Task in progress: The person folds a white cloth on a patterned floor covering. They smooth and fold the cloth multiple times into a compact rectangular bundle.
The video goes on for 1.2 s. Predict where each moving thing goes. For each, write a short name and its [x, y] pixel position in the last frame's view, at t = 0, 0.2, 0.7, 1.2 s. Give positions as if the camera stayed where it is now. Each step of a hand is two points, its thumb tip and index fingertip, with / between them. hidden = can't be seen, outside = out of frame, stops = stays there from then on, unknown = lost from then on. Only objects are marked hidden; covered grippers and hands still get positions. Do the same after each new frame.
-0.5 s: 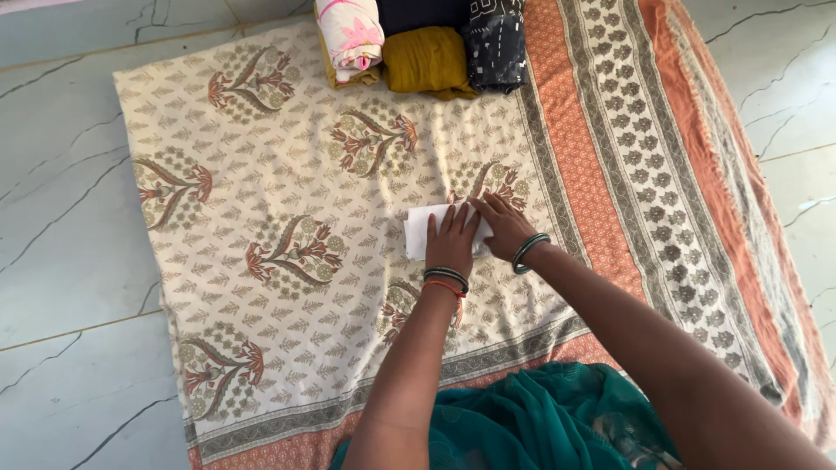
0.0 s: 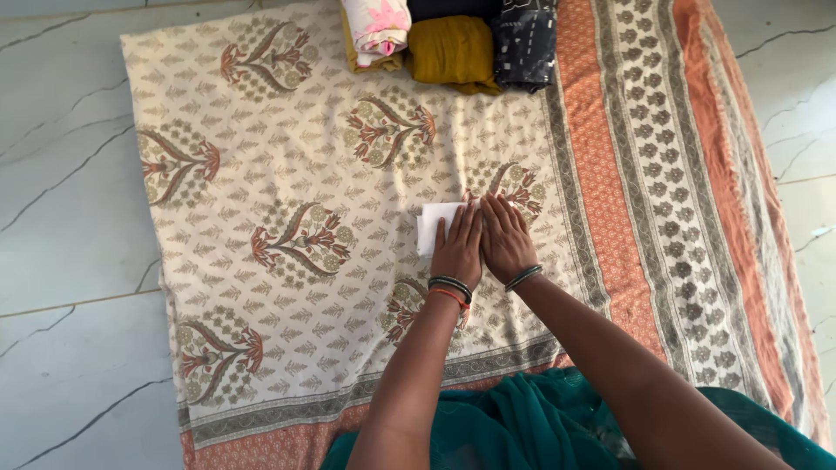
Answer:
left hand: [474, 243]/[478, 210] [475, 246]/[477, 210] [443, 211]/[420, 193] [452, 216]/[450, 195]

